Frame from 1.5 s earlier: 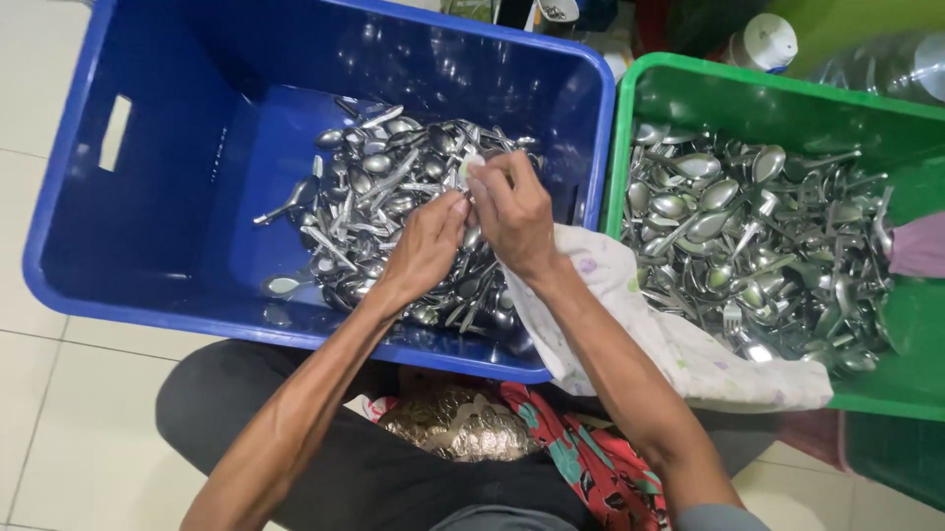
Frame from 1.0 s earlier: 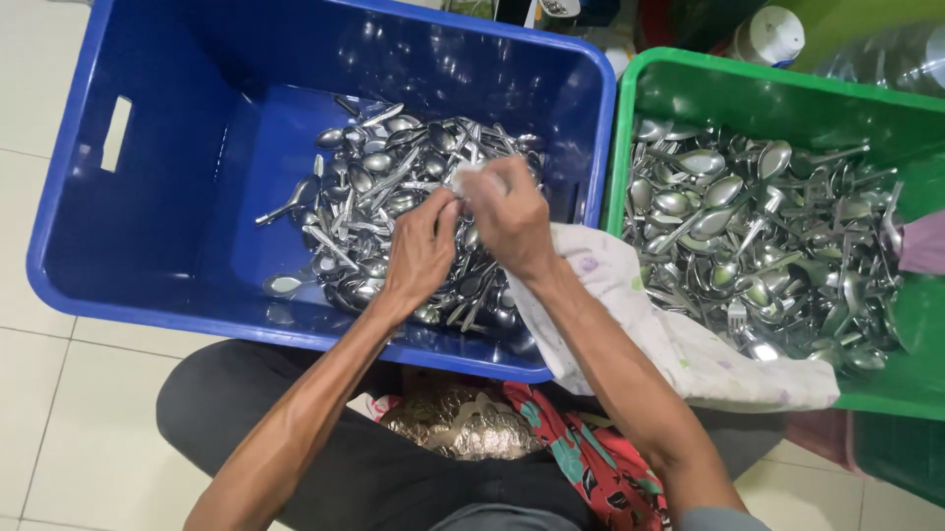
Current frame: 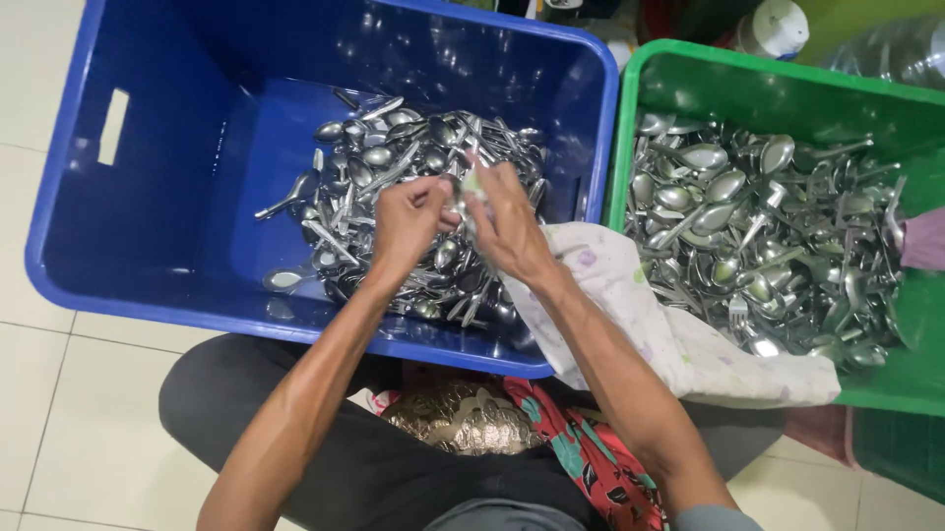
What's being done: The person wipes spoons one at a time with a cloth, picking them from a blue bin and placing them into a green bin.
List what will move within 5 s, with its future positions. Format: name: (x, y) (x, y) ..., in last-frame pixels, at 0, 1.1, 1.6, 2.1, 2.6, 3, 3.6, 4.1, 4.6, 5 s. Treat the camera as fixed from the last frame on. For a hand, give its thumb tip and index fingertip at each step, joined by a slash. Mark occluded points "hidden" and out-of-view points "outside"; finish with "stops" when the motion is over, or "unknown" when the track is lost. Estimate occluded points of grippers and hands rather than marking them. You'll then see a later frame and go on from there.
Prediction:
white floral cloth: (632, 319) (623, 313) (613, 310) (623, 313) (624, 312) (613, 308) (614, 307) (613, 308) (616, 308) (614, 316)
metal spoon: hidden hidden hidden hidden (409, 153) (435, 177) (443, 176) (444, 175) (444, 176) (442, 183)
left hand: (450, 186)/(456, 177) (431, 224)/(424, 222) (405, 248)/(400, 239) (347, 247)/(343, 257) (388, 189)/(403, 194) (422, 203)/(433, 209) (427, 205)/(436, 212) (429, 207)/(438, 215) (430, 212)/(438, 220) (433, 205)/(441, 213)
right hand: (471, 199)/(468, 157) (456, 239)/(454, 219) (461, 211)/(458, 193) (463, 187)/(471, 179) (508, 137)/(508, 130) (467, 163)/(461, 151) (472, 160)/(470, 155) (471, 159)/(473, 147) (473, 169)/(475, 153) (471, 178)/(470, 162)

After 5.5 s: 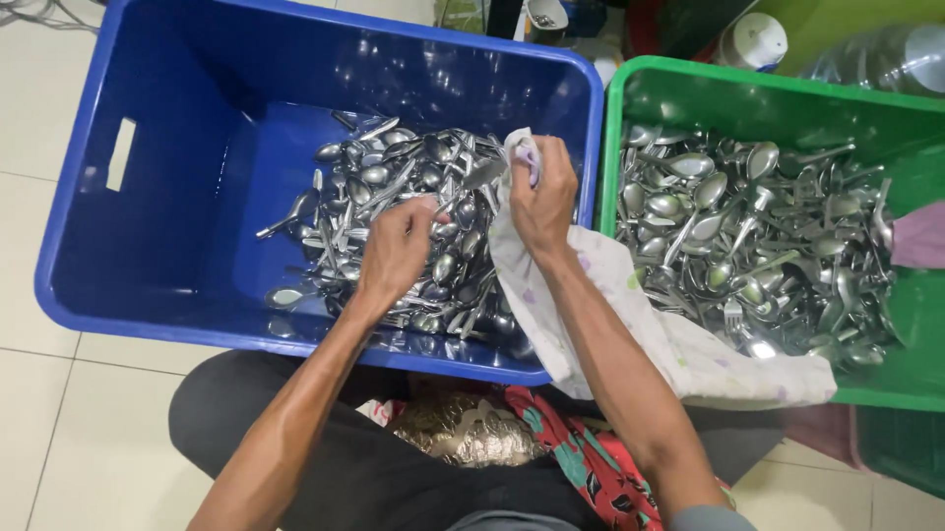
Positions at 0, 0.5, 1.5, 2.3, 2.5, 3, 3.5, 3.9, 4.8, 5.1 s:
metal spoon: (456, 195) (455, 207) (459, 196) (448, 174) (452, 175) (470, 191) (482, 189) (471, 200) (549, 162) (543, 143)
left hand: (431, 213)/(449, 228) (443, 224)/(450, 242) (442, 229)/(443, 243) (453, 222)/(462, 245) (459, 221)/(466, 242) (478, 248)/(474, 263) (466, 225)/(480, 229) (481, 228)/(489, 240) (498, 255)/(494, 249) (452, 238)/(455, 235)
right hand: (522, 155)/(521, 147) (484, 177)/(482, 172) (487, 177)/(483, 177) (488, 180)/(494, 198) (480, 181)/(492, 192) (464, 193)/(462, 200) (472, 181)/(471, 206) (482, 175)/(463, 187) (604, 127)/(592, 135) (573, 161)/(571, 162)

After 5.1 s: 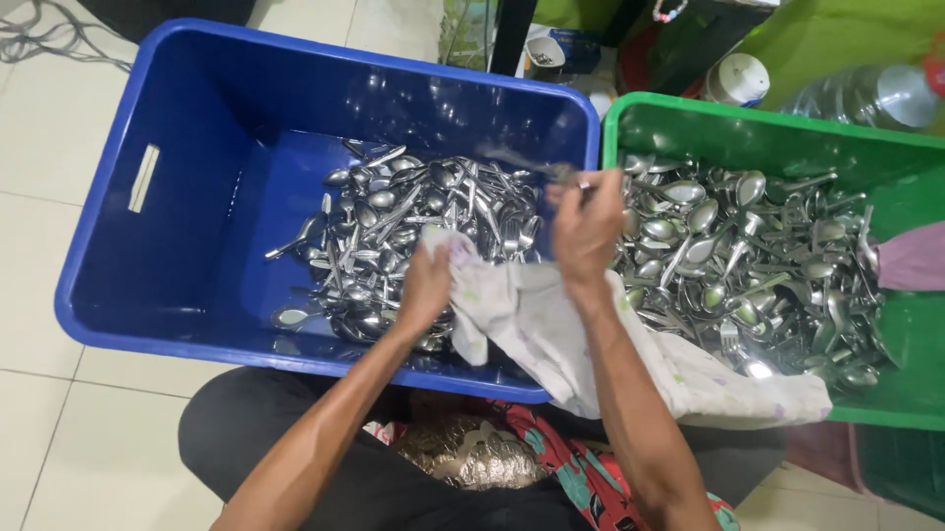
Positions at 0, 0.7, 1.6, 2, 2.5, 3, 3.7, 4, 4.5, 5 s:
metal spoon: (543, 168) (460, 268) (516, 226) (545, 210) (513, 253) (499, 240) (506, 266) (566, 270) (478, 265) (602, 233)
left hand: (455, 256)/(457, 254) (470, 248)/(457, 258) (497, 257)/(505, 276) (497, 268)/(502, 276) (470, 239)/(469, 230) (458, 233)/(459, 226) (463, 226)/(476, 215) (478, 236)/(490, 227) (474, 238)/(475, 230) (522, 276)/(527, 268)
right hand: (571, 185)/(569, 186) (453, 296)/(457, 301) (502, 216)/(514, 217) (571, 159)/(571, 159) (488, 215)/(475, 227) (516, 268)/(497, 237) (507, 278)/(503, 278) (561, 283)/(559, 274) (483, 278)/(486, 274) (654, 182)/(651, 195)

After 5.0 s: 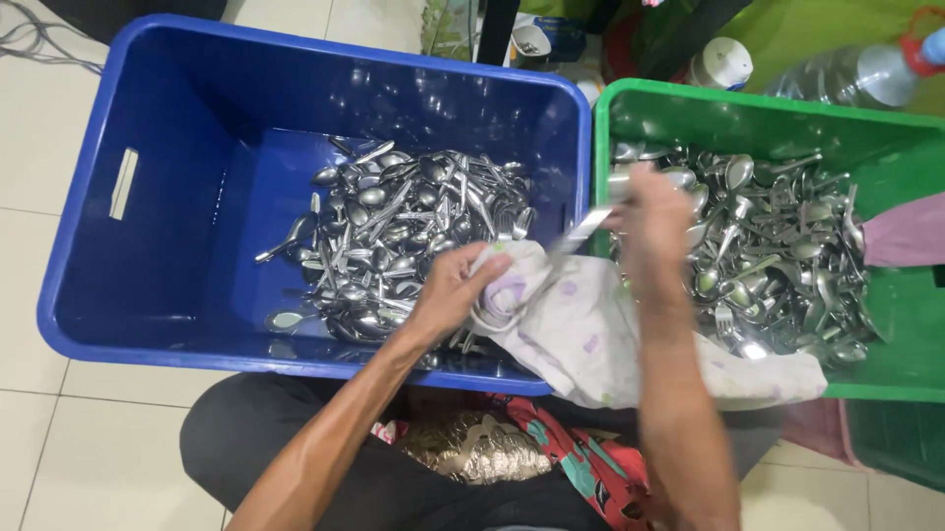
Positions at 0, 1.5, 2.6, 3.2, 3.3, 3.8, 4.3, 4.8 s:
white floral cloth: (620, 333) (625, 313) (623, 317) (620, 319) (626, 322) (602, 324) (612, 331) (615, 329)
metal spoon: hidden hidden (425, 178) (436, 196) (431, 193) (431, 227) (444, 237) (425, 228)
left hand: (512, 268)/(517, 259) (412, 166)/(402, 162) (395, 196)/(386, 214) (415, 195)/(406, 221) (392, 194)/(381, 215) (405, 212)/(405, 224) (419, 218)/(417, 231) (390, 199)/(383, 218)
right hand: (642, 167)/(639, 181) (534, 158)/(547, 136) (474, 196)/(470, 173) (474, 207)/(462, 192) (488, 206)/(480, 186) (474, 225)/(461, 224) (448, 247)/(449, 259) (457, 245)/(456, 258)

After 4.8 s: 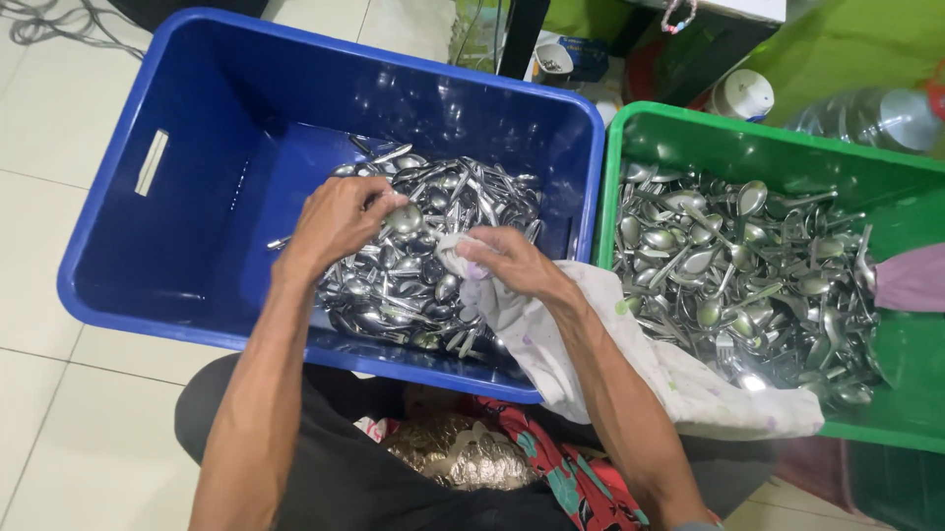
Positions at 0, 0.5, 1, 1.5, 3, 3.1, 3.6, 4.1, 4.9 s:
metal spoon: (431, 232) (500, 171) (427, 202) (479, 219) (466, 230) (471, 232) (462, 216) (458, 218) (472, 212)
left hand: (400, 200)/(392, 219) (502, 279)/(478, 293) (430, 197)/(466, 203) (456, 227)/(476, 235) (458, 246)/(466, 258) (459, 244)/(472, 255) (445, 228)/(461, 231) (449, 233)/(463, 238) (494, 250)/(470, 245)
right hand: (461, 251)/(460, 263) (513, 198)/(504, 211) (447, 233)/(451, 249) (487, 196)/(485, 193) (466, 214)/(460, 210) (500, 186)/(495, 182) (522, 178)/(532, 180) (535, 170)/(538, 175) (537, 175)/(524, 182)

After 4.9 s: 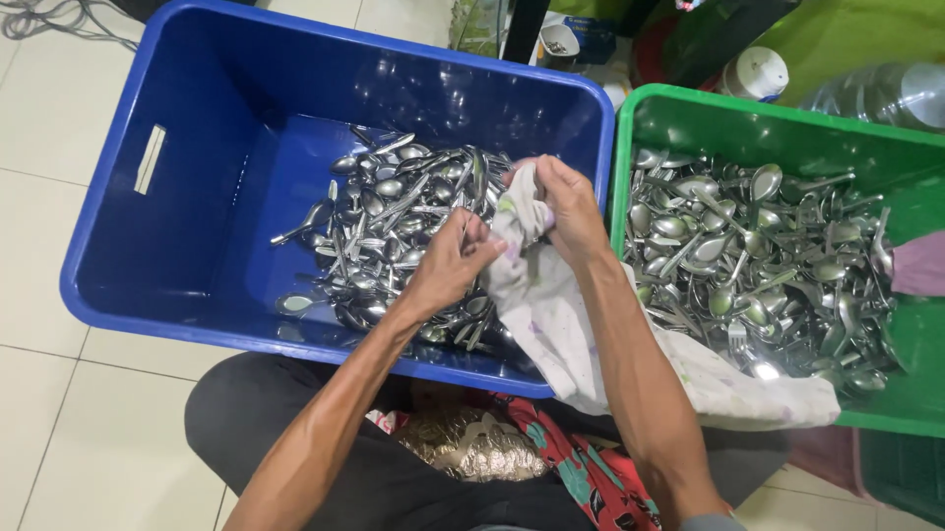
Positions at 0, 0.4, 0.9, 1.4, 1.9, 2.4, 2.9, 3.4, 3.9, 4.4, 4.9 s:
metal spoon: (475, 207) (449, 179) (453, 186) (436, 179) (428, 178) (475, 215) (437, 219) (439, 214) (423, 224) (368, 174) (474, 219)
left hand: (499, 245)/(474, 241) (486, 220)/(456, 222) (482, 226)/(457, 229) (469, 219)/(441, 220) (428, 195)/(448, 205) (489, 229)/(492, 256) (416, 178)/(438, 190) (419, 181)/(427, 184) (398, 170)/(404, 175) (377, 181)/(402, 181) (455, 238)/(475, 250)
right hand: (542, 166)/(528, 173) (495, 214)/(498, 191) (521, 193)/(514, 180) (518, 200)/(513, 186) (497, 199)/(490, 207) (488, 195)/(482, 212) (462, 208)/(454, 210) (463, 222)/(450, 221) (430, 245)/(435, 274) (449, 251)/(439, 255) (486, 194)/(492, 205)

